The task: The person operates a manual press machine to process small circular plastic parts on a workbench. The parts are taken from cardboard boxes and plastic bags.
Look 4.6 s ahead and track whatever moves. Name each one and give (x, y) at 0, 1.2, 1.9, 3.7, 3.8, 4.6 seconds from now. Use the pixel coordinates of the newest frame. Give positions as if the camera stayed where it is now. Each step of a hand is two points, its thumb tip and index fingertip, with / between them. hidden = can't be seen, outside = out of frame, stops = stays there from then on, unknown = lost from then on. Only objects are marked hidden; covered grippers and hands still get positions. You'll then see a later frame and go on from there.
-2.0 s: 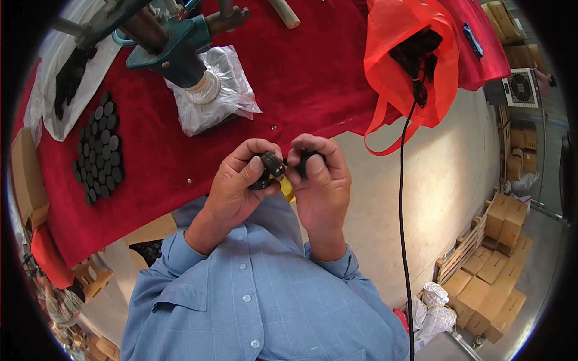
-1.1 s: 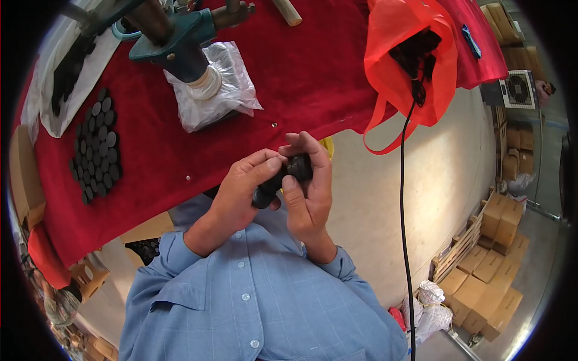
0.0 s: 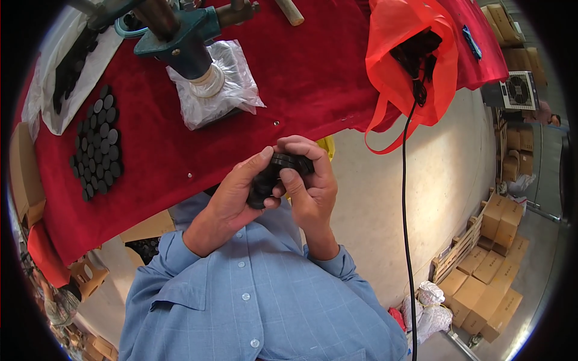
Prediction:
press lever with red knob: (238, 3) (238, 3) (238, 3) outside stops
yellow bag: (326, 147) (300, 162) (287, 177) stops
left hand: (261, 145)/(282, 158) (274, 143)/(271, 141) (107, 185)/(76, 186) (205, 106)/(182, 81) (207, 103)/(183, 78) (218, 90)/(193, 66)
right hand: (284, 171)/(290, 144) (320, 166)/(321, 159) (235, 144)/(227, 139) unknown

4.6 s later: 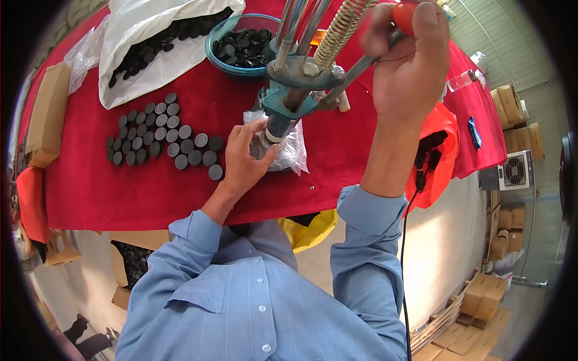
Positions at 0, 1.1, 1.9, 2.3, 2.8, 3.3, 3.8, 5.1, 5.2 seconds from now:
press lever with red knob: (368, 61) (356, 146) (359, 143) (354, 148) (352, 156) (376, 111) (375, 121) (378, 103) (374, 110)
black plastic disc: (268, 140) (260, 140) (268, 139) (273, 138) (290, 140) (306, 141) (322, 143) stops
black plastic disc: (216, 143) (216, 143) (216, 143) (216, 143) (222, 150) (254, 140) (272, 139) (314, 120) (319, 118)
black plastic disc: (216, 171) (216, 171) (216, 171) (216, 171) (216, 171) (216, 171) (216, 171) (269, 143) (272, 144)
left hand: (277, 147)/(267, 121) (276, 149)/(267, 122) (274, 148)/(267, 123) (267, 149)/(260, 124) (223, 154)/(223, 139) (254, 147)/(243, 122) (273, 146)/(263, 120) stops
right hand: (436, 6)/outside (404, 235)/(404, 207) (410, 232)/(408, 200) (392, 238)/(389, 217) (372, 250)/(378, 217) (450, 128)/(429, 83) (444, 163)/(430, 107) (437, 99)/(424, 63) (434, 115)/(430, 81)

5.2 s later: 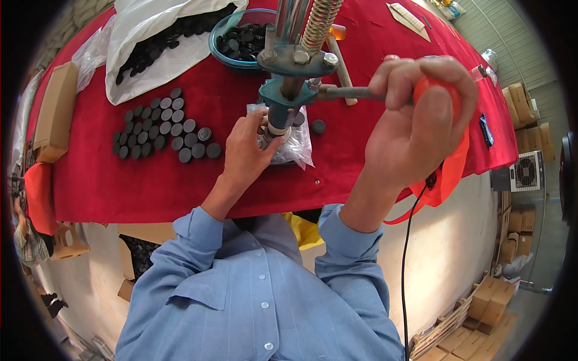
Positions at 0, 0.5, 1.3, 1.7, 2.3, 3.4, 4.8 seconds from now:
press lever with red knob: (372, 93) (352, 147) (371, 80) (364, 115) (372, 122) (370, 112) (356, 150)
black plastic disc: (273, 134) hidden hidden (316, 117) stops
black plastic disc: (213, 151) (214, 154) (269, 133) hidden hidden hidden (308, 124)
left hand: (280, 139)/(268, 112) (229, 150)/(224, 133) (280, 139)/(264, 104) (267, 144)/(252, 114) (274, 140)/(267, 113) (199, 167)/(186, 158) (211, 159)/(209, 144)
right hand: (436, 93)/(430, 58) (366, 225)/(386, 198) (436, 54)/(423, 27) (427, 167)/(426, 114) (409, 174)/(421, 132) (418, 140)/(431, 95) (361, 237)/(382, 199)

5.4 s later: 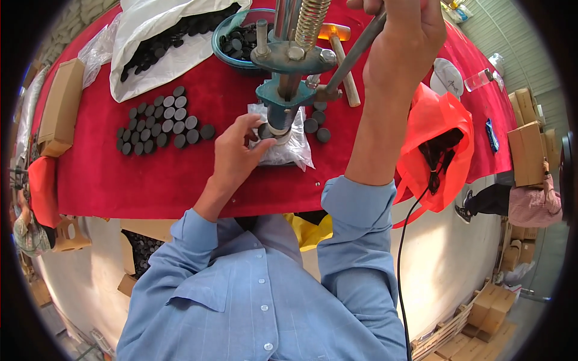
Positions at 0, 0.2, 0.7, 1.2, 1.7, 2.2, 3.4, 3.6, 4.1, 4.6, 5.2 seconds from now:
press lever with red knob: (359, 47) (358, 43) (367, 89) (344, 153) (359, 95) (363, 88) (365, 59) (368, 64) (348, 149) (352, 145) (363, 82)
black plastic disc: (266, 132) (272, 132) hidden hidden hidden (321, 196) stops
black plastic disc: (207, 132) (207, 132) (207, 132) (210, 138) (269, 131) hidden hidden (314, 188) stops
black plastic disc: (192, 136) (192, 136) (192, 136) (192, 136) (192, 136) (192, 136) (265, 130) (272, 135) hidden hidden hidden
black plastic disc: (191, 122) (191, 122) (191, 122) (191, 122) (191, 122) (191, 122) (191, 122) (191, 122) (203, 127) (214, 132) (272, 135)
left hand: (271, 140)/(257, 116) (281, 138)/(268, 113) (260, 136)/(249, 114) (215, 141)/(211, 126) (275, 140)/(264, 115) (268, 139)/(256, 116) (269, 141)/(259, 111) (281, 138)/(273, 109) (209, 125)/(205, 111) (221, 136)/(206, 114) (278, 141)/(265, 111)
right hand: outside outside (414, 73)/(430, 42) (348, 251)/(372, 215) (425, 94)/(432, 56) (432, 77)/(431, 43) (422, 7)/outside (427, 14)/(407, 1) (359, 242)/(383, 202) (362, 228)/(391, 185) (417, 57)/(409, 27)

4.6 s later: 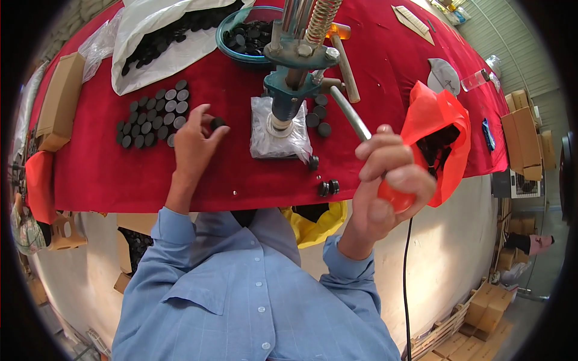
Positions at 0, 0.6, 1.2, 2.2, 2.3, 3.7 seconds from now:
press lever with red knob: (361, 130) (373, 73) (353, 141) (373, 73) (375, 79) (343, 74)
black plastic disc: (218, 125) (276, 128) hidden hidden hidden (314, 169)
black plastic disc: (172, 140) (172, 140) (177, 144) (270, 126) (273, 127) (272, 158)
left hand: (224, 129)/(210, 106) (281, 135)/(269, 104) (182, 145)/(178, 134) (285, 136)/(273, 108) (285, 137)/(273, 109) (259, 150)/(267, 140)
right hand: (372, 210)/(398, 168) (421, 50)/(414, 24) (352, 228)/(376, 201) (424, 44)/(420, 24) (420, 59)/(422, 39) outside

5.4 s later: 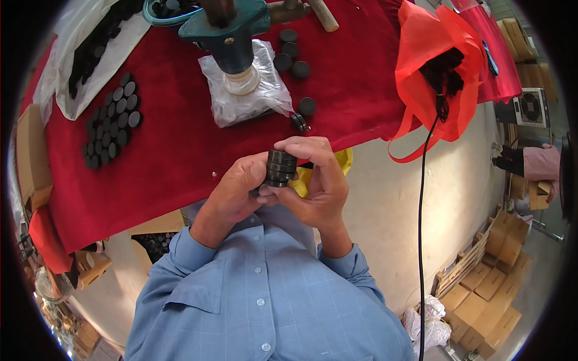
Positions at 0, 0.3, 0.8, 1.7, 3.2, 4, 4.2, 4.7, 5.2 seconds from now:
stack of black plastic discs: (281, 168) (292, 171) (287, 152) (262, 148) (257, 184) (215, 187) (223, 177) (228, 191) (217, 193)
black plastic disc: hidden hidden hidden hidden (258, 154) (258, 154) (259, 158) (257, 181) (260, 176)
left hand: (252, 157)/(294, 168) (257, 166)/(284, 167) (211, 140)/(207, 123) (253, 159)/(252, 139) (258, 189)/(248, 178) (214, 172)/(210, 165) (246, 169)/(237, 151) (255, 183)/(253, 169) (254, 190)/(250, 161)
right hand: (278, 180)/(290, 146) (282, 196)/(301, 145) (280, 178)/(298, 128) (259, 166)/(269, 120) (264, 182)/(262, 172) (274, 164)/(282, 142) (268, 161)/(268, 145) (258, 187)/(271, 162) (259, 183)/(277, 148)

